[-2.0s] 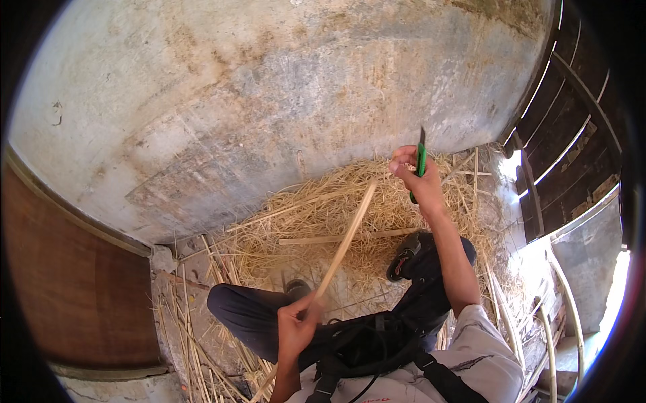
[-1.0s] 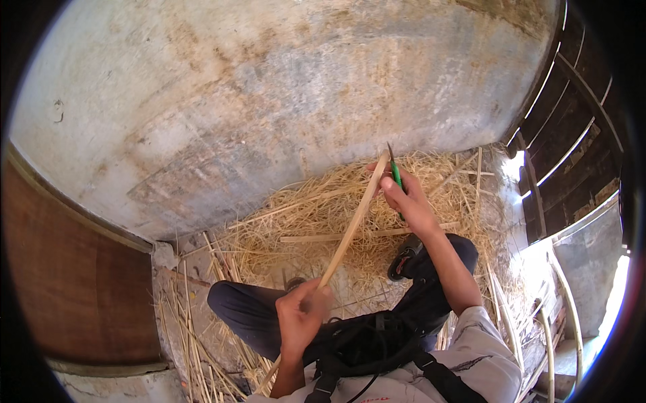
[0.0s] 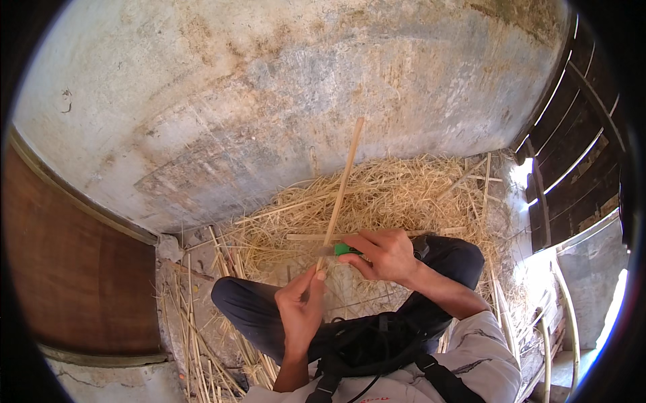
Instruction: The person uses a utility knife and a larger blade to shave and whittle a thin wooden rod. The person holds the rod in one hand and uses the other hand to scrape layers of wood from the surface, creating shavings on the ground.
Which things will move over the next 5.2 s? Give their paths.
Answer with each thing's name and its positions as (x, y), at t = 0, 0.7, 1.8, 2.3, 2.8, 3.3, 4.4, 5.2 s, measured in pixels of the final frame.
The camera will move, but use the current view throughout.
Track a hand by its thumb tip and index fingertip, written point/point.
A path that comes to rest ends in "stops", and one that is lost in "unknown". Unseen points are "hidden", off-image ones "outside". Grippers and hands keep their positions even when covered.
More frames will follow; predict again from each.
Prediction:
thin wooden rod: (334, 222) (333, 245) (336, 220) (334, 238) (348, 240) (344, 233) (343, 246) (329, 220)
green utility knife: (343, 249) (385, 199) (347, 242) (384, 204) (386, 204) (382, 205) (386, 204) (377, 197)
left hand: (318, 274)/(319, 262) (321, 288)/(319, 279) (322, 278)/(325, 268) (326, 285)/(322, 276) (338, 287)/(331, 272) (327, 284)/(322, 274) (330, 281)/(324, 272) (316, 277)/(317, 268)
right hand: (342, 261)/(345, 241) (374, 206)/(378, 197) (349, 242)/(354, 226) (365, 210)/(363, 208) (359, 222)/(360, 222) (355, 230)/(356, 215) (359, 227)/(359, 200) (379, 204)/(371, 200)

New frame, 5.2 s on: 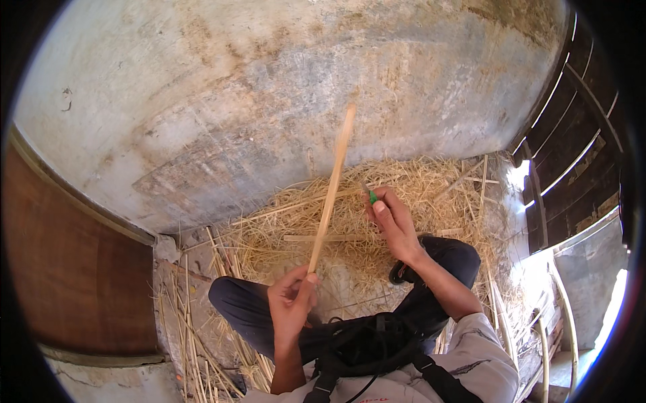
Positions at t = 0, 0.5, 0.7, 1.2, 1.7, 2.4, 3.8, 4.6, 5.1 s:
thin wooden rod: (325, 220) (329, 222) (334, 219) (339, 223) (339, 212) (336, 231) (326, 256) (333, 263) (332, 263)
green utility knife: (372, 197) (365, 223) (351, 234) (364, 215) (356, 223) (366, 209) (400, 192) (422, 175) (415, 177)
left hand: (313, 277)/(313, 268) (315, 279)/(315, 267) (318, 281)/(319, 268) (322, 288)/(320, 273) (319, 286)/(317, 271) (319, 289)/(318, 274) (313, 293)/(311, 281) stops
right hand: (374, 204)/(367, 200) (357, 231)/(359, 215) (349, 245)/(351, 227) (359, 225)/(364, 209) (354, 233)/(358, 217) (363, 219)/(367, 203) (385, 197)/(393, 192) (394, 180)/(397, 162) (399, 179)/(402, 168)

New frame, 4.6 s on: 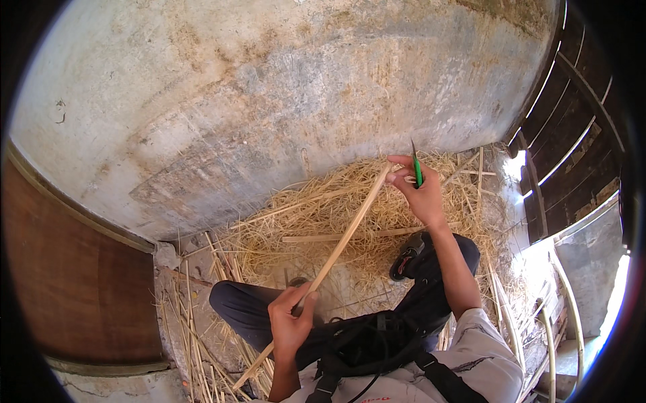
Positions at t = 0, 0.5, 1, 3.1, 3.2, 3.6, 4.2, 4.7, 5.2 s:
thin wooden rod: (331, 262) (330, 263) (331, 261) (273, 117) (273, 119) (250, 149) (286, 134) (341, 131) (354, 138)
green utility knife: (417, 170) (410, 173) (409, 173) (365, 217) (365, 218) (353, 232) (369, 207) (371, 206) (364, 216)
left hand: (313, 294)/(311, 282) (314, 293)/(311, 281) (313, 295)/(310, 284) (322, 245)/(310, 222) (324, 242)/(311, 220) (326, 231)/(320, 217) (326, 249)/(316, 228) (342, 257)/(331, 236) (340, 262)/(334, 244)
right hand: (389, 177)/(391, 158) (394, 175)/(397, 164) (394, 177)/(398, 171) (349, 233)/(349, 236) (348, 234)/(349, 236) (338, 249)/(336, 249) (352, 217)/(339, 210) (346, 222)/(342, 211) (352, 221)/(352, 209)

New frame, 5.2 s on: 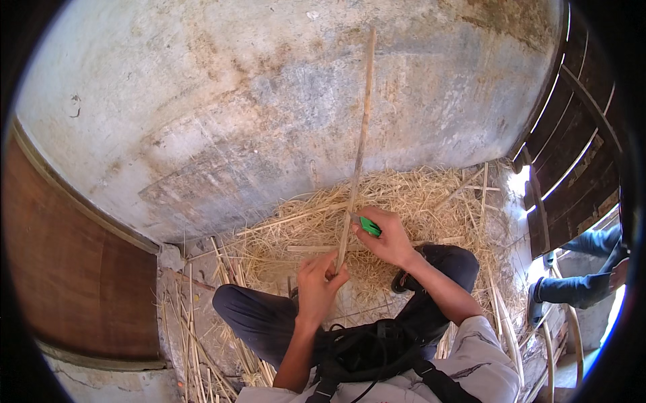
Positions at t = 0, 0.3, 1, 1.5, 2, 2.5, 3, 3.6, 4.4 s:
thin wooden rod: (361, 151) (374, 165) (387, 163) (402, 160) (355, 165) (352, 163) (359, 164) (384, 189) (377, 180)
green utility knife: (368, 226) (367, 226) (386, 214) (400, 208) (407, 187) (351, 238) (361, 225) (412, 172) (388, 206)
left hand: (343, 270)/(338, 252) (339, 269)/(340, 253) (340, 278)/(345, 263) (337, 283)/(350, 268) (323, 278)/(330, 265) (329, 275)/(335, 262) (332, 278)/(338, 269) (337, 303)/(342, 294) (335, 293)/(334, 284)
right hand: (356, 230)/(357, 219) (361, 231)/(361, 223) (372, 231)/(372, 233) (399, 227)/(394, 232) (399, 193)/(397, 184) (349, 248)/(352, 235) (357, 234)/(361, 221) (407, 180)/(406, 182) (367, 215)/(367, 209)

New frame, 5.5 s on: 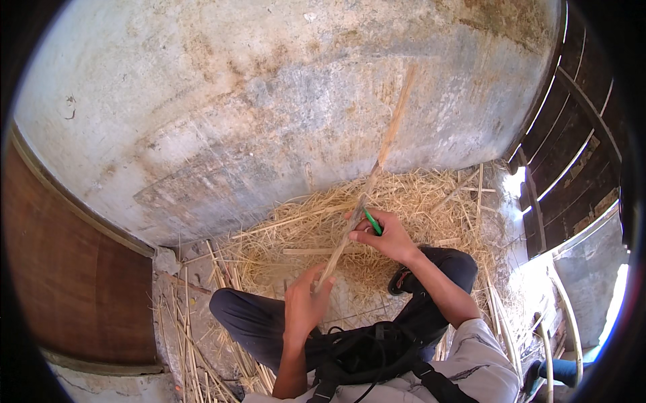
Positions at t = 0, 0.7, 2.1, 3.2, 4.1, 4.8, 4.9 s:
thin wooden rod: (369, 184) (370, 180) (348, 174) (344, 176) (332, 160) (325, 171) (319, 170)
green utility knife: (371, 221) (372, 222) (348, 242) (350, 242) (428, 269) (409, 330) (409, 330)
long dark machete: hidden hidden hidden hidden (431, 331) (430, 314) (429, 315)
left hand: (332, 281)/(322, 268) (332, 277)/(329, 267) (323, 274)/(325, 262) (321, 283)/(319, 274) (315, 283)/(306, 263) (313, 283)/(315, 266) (308, 281)/(310, 264)
right hand: (352, 237)/(348, 217) (351, 240)/(348, 214) (347, 251)/(349, 235) (348, 252)/(347, 236) (422, 271)/(423, 273) (426, 340)/(438, 336) (426, 340)/(436, 336)

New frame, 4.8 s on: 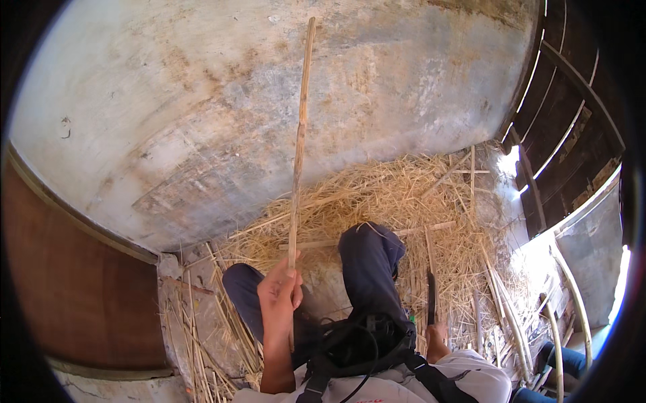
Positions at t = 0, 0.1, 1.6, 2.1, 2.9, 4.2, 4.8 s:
thin wooden rod: (299, 161) (293, 161) (273, 187) (266, 192) (272, 197) (279, 194) (280, 187)
long dark machete: (431, 301) (430, 303) (421, 298) (421, 300) (446, 251) (255, 237) (259, 247)
left hand: (293, 270)/(296, 254) (289, 268)/(291, 252) (276, 269)/(277, 250) (264, 272)/(274, 251) (274, 272)/(283, 254) (292, 286)/(295, 274) (289, 293)/(292, 291)
right hand: (429, 328)/(441, 323) (428, 328)/(439, 324) (416, 318)/(421, 318) (417, 327)/(420, 329) (446, 283)/(454, 275) (335, 229)/(331, 216) (333, 243)/(327, 231)

